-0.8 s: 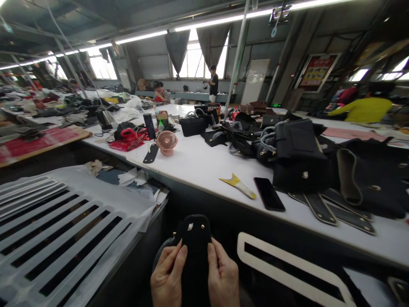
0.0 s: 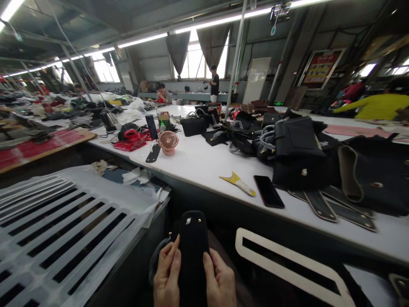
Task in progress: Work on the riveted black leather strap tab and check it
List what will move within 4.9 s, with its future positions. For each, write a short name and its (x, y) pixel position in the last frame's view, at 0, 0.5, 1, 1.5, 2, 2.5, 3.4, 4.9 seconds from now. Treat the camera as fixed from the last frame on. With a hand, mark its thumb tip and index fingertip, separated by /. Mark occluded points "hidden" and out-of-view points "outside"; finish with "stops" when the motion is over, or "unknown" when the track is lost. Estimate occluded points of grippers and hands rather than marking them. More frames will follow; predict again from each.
black leather handbag with riveted panel: (194, 256) (199, 254) (197, 254) (198, 253) (192, 260) (191, 257) (199, 259) (211, 258)
left hand: (177, 250)/(178, 237) (184, 266)/(180, 237) (182, 264)/(179, 237) (180, 261)/(178, 238) (171, 212)/(194, 214) (172, 217)/(196, 224) unknown
right hand: (207, 252)/(197, 249) (213, 259)/(212, 236) (209, 269)/(210, 242) (209, 276)/(206, 246) (212, 258)/(214, 224) (205, 232)/(196, 232) (213, 235)/(209, 234) (223, 286)/(218, 258)

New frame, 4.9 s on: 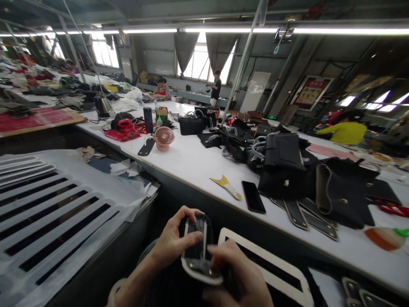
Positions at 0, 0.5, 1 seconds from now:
black leather handbag with riveted panel: (197, 252) (195, 266) (201, 251)
left hand: (203, 236)/(195, 225) (203, 249)/(201, 221) (193, 220)/(202, 219)

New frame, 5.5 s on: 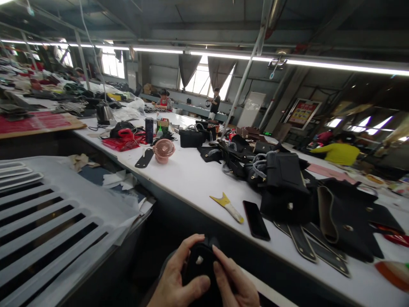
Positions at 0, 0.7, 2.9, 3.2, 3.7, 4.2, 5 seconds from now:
black leather handbag with riveted panel: (201, 271) (210, 269) (218, 298) (218, 301) (214, 299) (215, 299) (208, 290)
left hand: (206, 278)/(203, 240) (214, 280)/(212, 242) (217, 270)/(223, 259) (218, 271)/(225, 258) (206, 256)/(216, 242) (216, 276)/(216, 247) (202, 258)/(202, 242)
right hand: (215, 264)/(213, 251) (223, 258)/(219, 265) outside outside (222, 269)/(223, 272) (220, 260)/(218, 260) unknown

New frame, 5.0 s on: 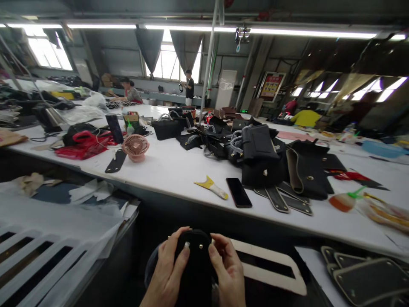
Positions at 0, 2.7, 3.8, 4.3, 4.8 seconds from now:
black leather handbag with riveted panel: (196, 273) (159, 273) (163, 270) (168, 262) (161, 274)

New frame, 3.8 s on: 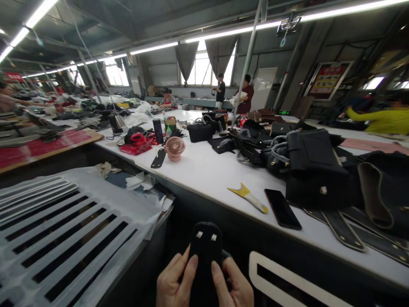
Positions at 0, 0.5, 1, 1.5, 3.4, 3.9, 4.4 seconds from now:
black leather handbag with riveted panel: (204, 269) (208, 262) (206, 272) (217, 263) outside outside (239, 291)
left hand: (196, 260)/(195, 243) (192, 259)/(194, 244) (187, 234)/(203, 230) (196, 239)/(216, 244) (243, 277)/(241, 257) (244, 279)/(243, 257) (231, 245)/(242, 235)

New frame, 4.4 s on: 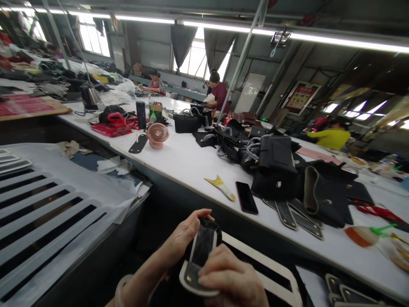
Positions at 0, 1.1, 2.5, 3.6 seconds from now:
black leather handbag with riveted panel: (201, 256) (199, 248) (206, 249) (191, 248)
left hand: (200, 220)/(211, 214) (206, 232)/(208, 214) (206, 225)/(206, 216) (175, 215)/(182, 219)

